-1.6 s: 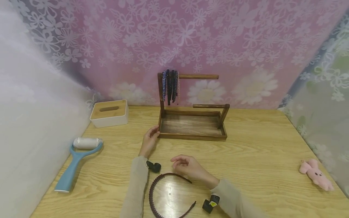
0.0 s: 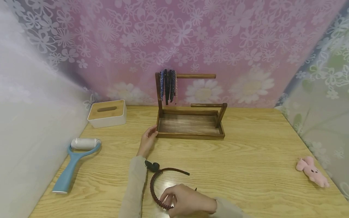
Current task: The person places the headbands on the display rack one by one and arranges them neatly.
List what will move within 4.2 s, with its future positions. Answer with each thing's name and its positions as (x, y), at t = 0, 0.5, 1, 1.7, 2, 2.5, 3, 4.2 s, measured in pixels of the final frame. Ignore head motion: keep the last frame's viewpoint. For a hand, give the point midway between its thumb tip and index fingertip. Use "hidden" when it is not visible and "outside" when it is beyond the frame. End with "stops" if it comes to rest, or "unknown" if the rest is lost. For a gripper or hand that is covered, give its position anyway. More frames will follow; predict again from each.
dark red toothed headband: (167, 187) (177, 168) (194, 151) (228, 122) (232, 117) (233, 97) (218, 88) (179, 86)
right hand: (169, 208) (182, 183) (199, 152) (233, 125) (239, 120) (236, 101) (223, 89) (184, 91)

